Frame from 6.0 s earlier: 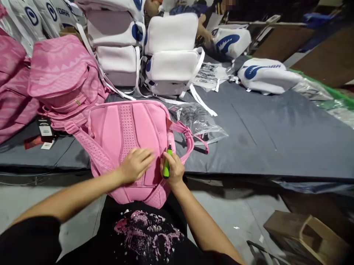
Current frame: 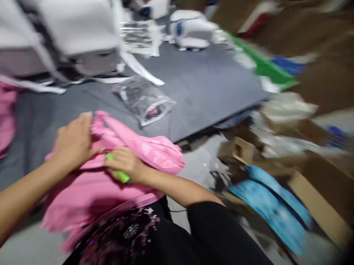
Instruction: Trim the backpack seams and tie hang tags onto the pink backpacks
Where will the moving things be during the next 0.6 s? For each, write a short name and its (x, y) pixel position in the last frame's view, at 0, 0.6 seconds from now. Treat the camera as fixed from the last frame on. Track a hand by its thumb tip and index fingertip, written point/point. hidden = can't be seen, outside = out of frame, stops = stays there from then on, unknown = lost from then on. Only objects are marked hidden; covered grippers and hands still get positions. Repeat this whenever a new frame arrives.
green and black thread trimmer pen: (117, 169) (120, 160)
right hand: (106, 171)/(101, 172) (115, 159)/(107, 153)

